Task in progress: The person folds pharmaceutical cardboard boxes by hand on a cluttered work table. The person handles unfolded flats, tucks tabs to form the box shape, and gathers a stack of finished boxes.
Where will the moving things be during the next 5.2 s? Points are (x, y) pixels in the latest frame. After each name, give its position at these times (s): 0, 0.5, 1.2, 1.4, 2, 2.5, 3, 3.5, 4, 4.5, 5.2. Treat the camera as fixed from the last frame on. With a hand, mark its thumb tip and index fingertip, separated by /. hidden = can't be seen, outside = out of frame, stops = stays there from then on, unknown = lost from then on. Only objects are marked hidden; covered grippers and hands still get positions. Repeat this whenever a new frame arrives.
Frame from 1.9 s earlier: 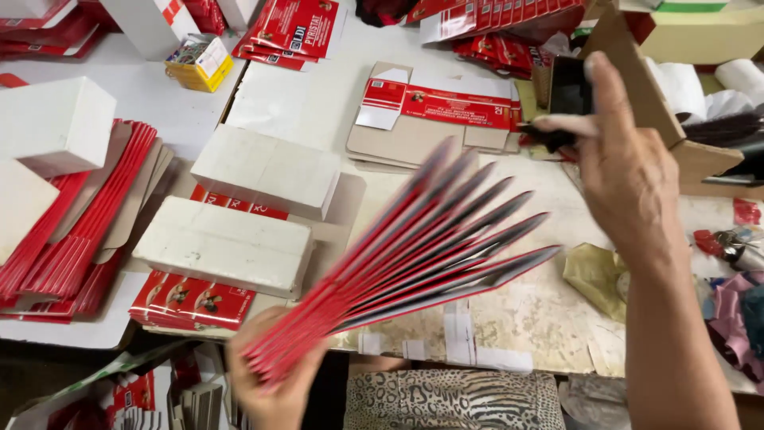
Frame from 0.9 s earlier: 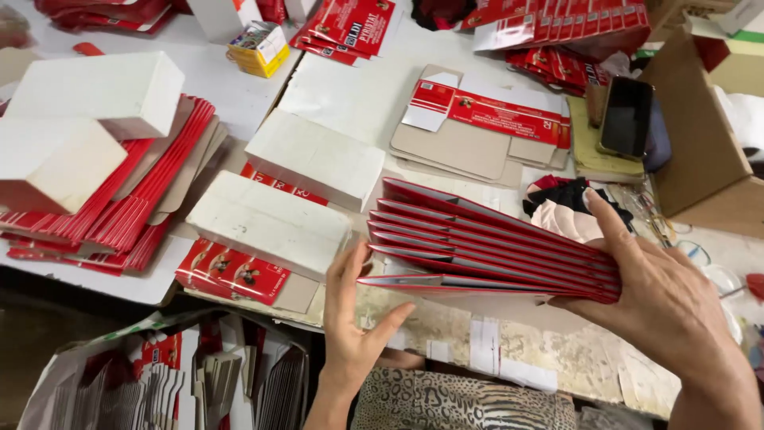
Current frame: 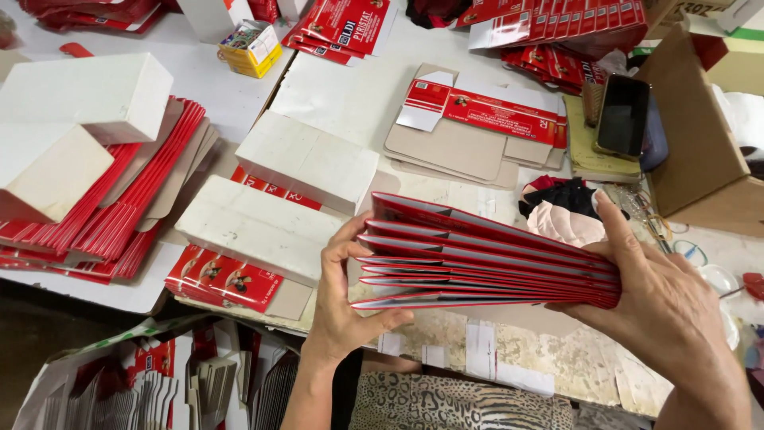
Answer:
stack of folded red cartons: (483, 263) (501, 313) (494, 316) (491, 310) hidden hidden (404, 266) stops
red printed carton flat: (475, 125) (475, 125) (475, 125) (483, 116) (482, 297) (498, 343) (597, 356) (504, 351) (479, 328) (504, 327) (488, 335)
left hand: (412, 321)/(368, 249) (418, 269)/(388, 214) (490, 297)/(474, 253) (487, 298)/(477, 257) (451, 314)/(446, 285) (442, 334)/(422, 296) (440, 287)/(431, 249) (387, 282)/(412, 268) (401, 284)/(377, 244) (444, 334)/(407, 269) (437, 340)/(397, 272)
right hand: (558, 310)/(612, 195) (551, 315)/(558, 206) (510, 144)/(490, 99) (497, 130)/(480, 91) (580, 301)/(541, 255) (610, 311)/(674, 265) (724, 319)/outside (612, 283)/(606, 272) (536, 314)/(584, 271) (546, 307)/(623, 260) (750, 347)/(720, 311)

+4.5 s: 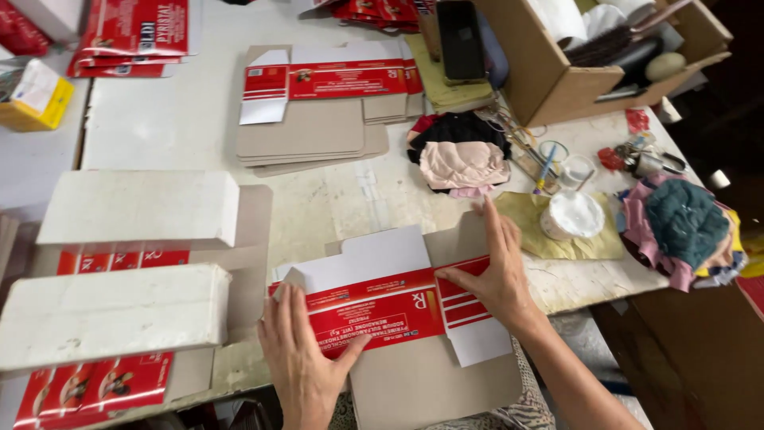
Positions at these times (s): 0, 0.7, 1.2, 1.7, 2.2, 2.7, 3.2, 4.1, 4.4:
stack of folded red cartons: (277, 293) (277, 293) (277, 293) (277, 293) (277, 293) (277, 293) (277, 293) (391, 307) (390, 307)
red printed carton flat: (400, 317) (400, 318) (403, 320) (406, 326) (408, 320) (406, 340) (413, 343) (396, 329) (396, 323)
left hand: (364, 333)/(299, 290) (362, 339)/(295, 294) (369, 339)/(303, 295) (369, 339)/(308, 315) (365, 338)/(307, 322) (361, 288)/(372, 234) (434, 355)/(412, 349) (368, 293)/(353, 277) (395, 286)/(359, 246)
right hand: (442, 268)/(486, 201) (603, 233)/(574, 212) (510, 239)/(488, 231) (400, 264)/(379, 248) (358, 304)/(302, 293) (478, 287)/(527, 229) (444, 330)/(415, 236) (455, 254)/(456, 210) (374, 205)/(357, 149)

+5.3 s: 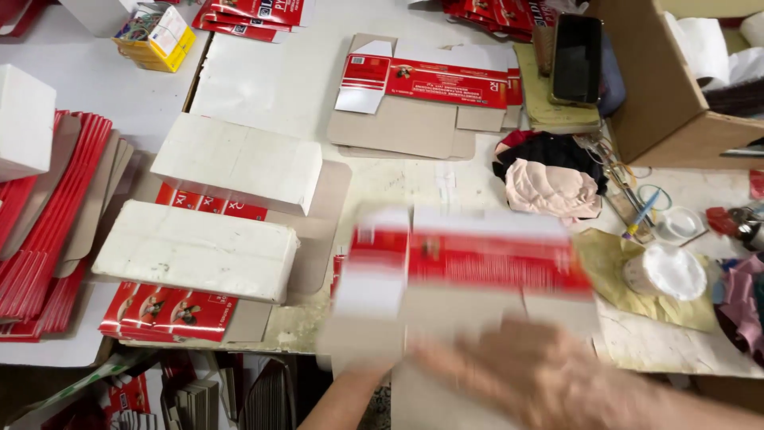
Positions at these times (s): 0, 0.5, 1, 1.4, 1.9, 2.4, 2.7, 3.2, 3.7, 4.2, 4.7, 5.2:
red printed carton flat: (466, 281) (496, 286) (558, 341) (449, 349) (437, 339) (465, 347) (463, 340) (468, 340) (468, 343) (482, 345) (474, 373) (494, 384)
left hand: (457, 294)/(428, 245) (425, 300)/(403, 255) (389, 287)/(381, 243) (329, 297)/(366, 260) (363, 303)/(331, 255) (426, 348)/(364, 286) (421, 345)/(377, 284) (422, 344)/(371, 285) (419, 340)/(369, 305) (425, 346)/(374, 318) (441, 295)/(473, 249) (514, 403)/(484, 383)
right hand: (488, 368)/(434, 324) (639, 267)/(720, 210) (700, 316)/(755, 241) (534, 330)/(596, 253) (509, 315)/(556, 262) (542, 310)/(594, 247) (702, 312)/(673, 281) (614, 295)/(588, 279) (572, 299)/(559, 288) (439, 320)/(398, 291) (576, 328)/(655, 287) (528, 354)/(525, 257)

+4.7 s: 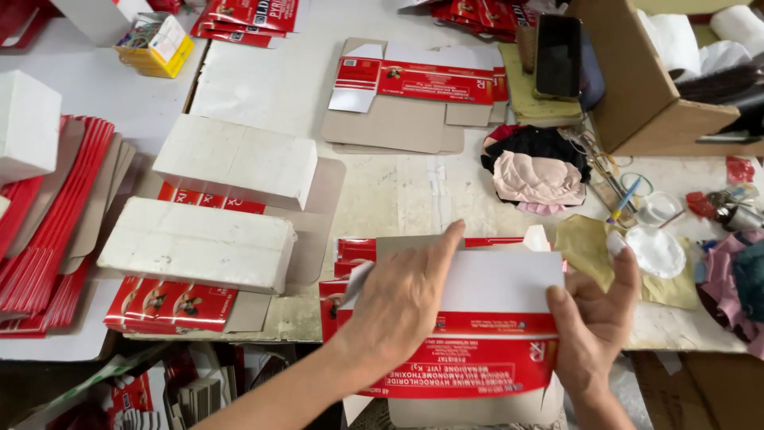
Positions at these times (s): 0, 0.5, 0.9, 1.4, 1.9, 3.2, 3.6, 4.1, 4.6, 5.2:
stack of folded red cartons: (346, 281) (346, 281) (346, 281) (462, 285) (456, 279) (478, 297) (469, 332) (462, 315) (487, 304) (417, 289)
red printed carton flat: (460, 334) (477, 341) (493, 353) (451, 321) (445, 315) (460, 324) (450, 343) hidden hidden hidden
left hand: (427, 262)/(453, 215) (495, 357)/(469, 342) (516, 352)/(489, 338) (436, 290)/(415, 247) (444, 295)/(416, 226) (446, 319)/(411, 239) (432, 338)/(409, 277) (437, 346)/(416, 223) (448, 312)/(415, 290) (333, 341)/(298, 228)
right hand: (554, 291)/(623, 249) (510, 315)/(502, 224) (516, 314)/(485, 231) (514, 264)/(536, 222) (508, 256)/(530, 206) (494, 271)/(514, 215) (489, 330)/(498, 235) (512, 323)/(519, 173) (435, 262)/(433, 210) (512, 320)/(513, 171)

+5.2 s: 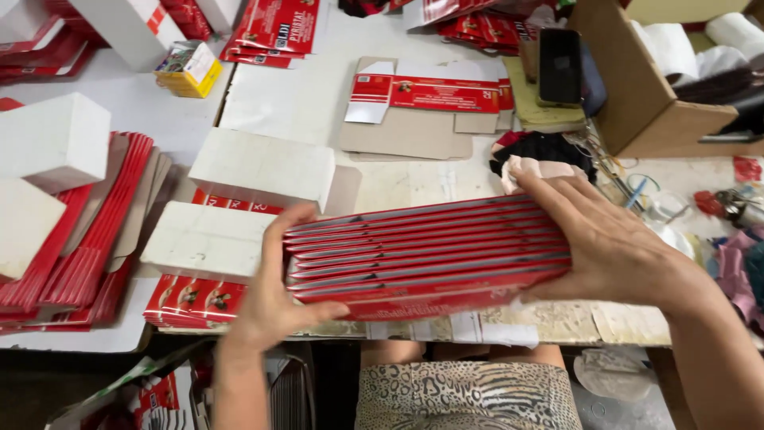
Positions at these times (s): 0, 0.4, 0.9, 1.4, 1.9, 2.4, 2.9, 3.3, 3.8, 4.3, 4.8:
stack of folded red cartons: (430, 257) (432, 267) (383, 215) (390, 214) (390, 216) (382, 199) (380, 230) (353, 250) (324, 243) (192, 162) (151, 194)
black and pink cloth pad: (543, 162) (543, 162) (543, 162) (566, 176) (425, 213) (522, 155) (476, 164) (486, 200) stops
left hand: (351, 321)/(319, 219) (372, 318)/(319, 240) (339, 290)/(287, 270) (364, 303)/(287, 268) (378, 295)/(311, 273) (355, 292)/(302, 278) (363, 299)/(307, 278) (305, 342)/(251, 329) (283, 343)/(183, 272) (225, 272)/(248, 247) (144, 299)/(169, 274)
right hand: (521, 308)/(518, 164) (514, 287)/(520, 169) (533, 203)/(561, 121) (579, 178)/(607, 125) (392, 270)/(357, 226) (519, 155)/(538, 102) (469, 186)/(448, 152) (452, 306)/(411, 160) (390, 243)/(341, 159) (227, 128)/(302, 64) (263, 197)/(226, 121)

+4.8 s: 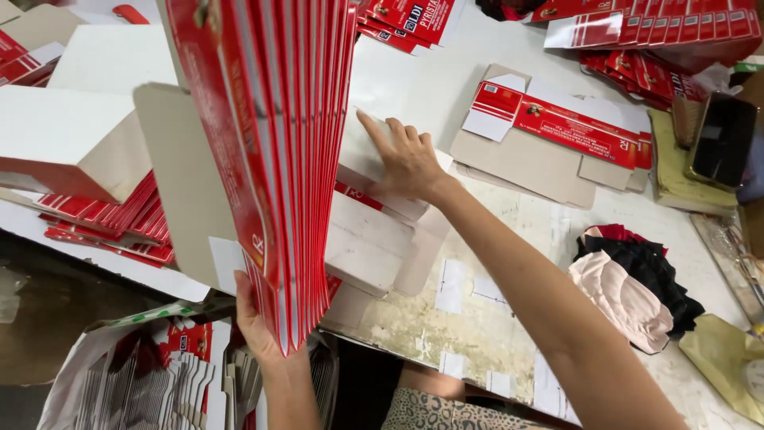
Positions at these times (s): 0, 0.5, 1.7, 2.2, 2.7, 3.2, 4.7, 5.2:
stack of folded red cartons: (269, 167) (284, 192) (259, 170) (309, 204) (311, 219) (318, 214) (311, 260) (311, 260)
black and pink cloth pad: (633, 287) (633, 287) (633, 287) (633, 287) (633, 287) (633, 287) (661, 277) outside
white rectangular block: (388, 167) (484, 119) (522, 215) (522, 215) (522, 215) (535, 209) (304, 208) (304, 208)
worn white rectangular block: (368, 245) (368, 245) (369, 210) (485, 113) (341, 131) (352, 134) stops
left hand: (237, 275)/(261, 252) (232, 273)/(244, 257) (226, 277)/(247, 250) (257, 265)/(273, 249) (272, 239)/(279, 232) (292, 250)/(247, 237) (511, 246)/(533, 218) (554, 188)/(553, 174)
right hand: (368, 197)/(360, 110) (488, 136)/(520, 88) (363, 203)/(368, 144) (492, 139)/(570, 33) (341, 159)/(346, 71) (503, 227)/(540, 143) (661, 298)/(698, 245) (706, 266)/outside

